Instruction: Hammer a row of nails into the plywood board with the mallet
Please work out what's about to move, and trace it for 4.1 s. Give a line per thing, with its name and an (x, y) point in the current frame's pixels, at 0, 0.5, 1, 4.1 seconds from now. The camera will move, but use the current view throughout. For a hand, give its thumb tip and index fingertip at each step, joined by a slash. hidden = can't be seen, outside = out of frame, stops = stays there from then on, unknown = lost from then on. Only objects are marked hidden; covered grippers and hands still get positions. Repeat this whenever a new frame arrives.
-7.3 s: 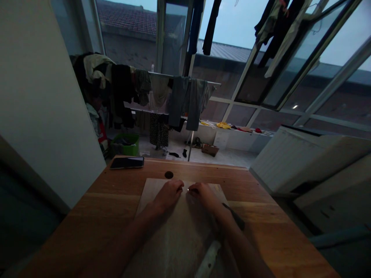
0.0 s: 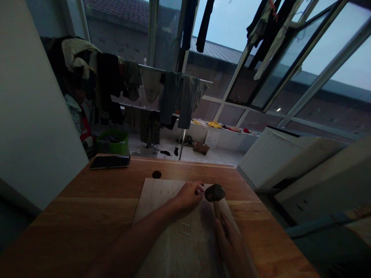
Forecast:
black-headed mallet with pale handle: (219, 216) (222, 230) (221, 229) (215, 228)
left hand: (201, 196)/(205, 188) (189, 227)/(192, 225) (193, 205)/(197, 203) (179, 214)/(182, 212)
right hand: (216, 219)/(216, 205) (218, 247)/(219, 237) (220, 237)/(218, 228) (213, 233)/(216, 213)

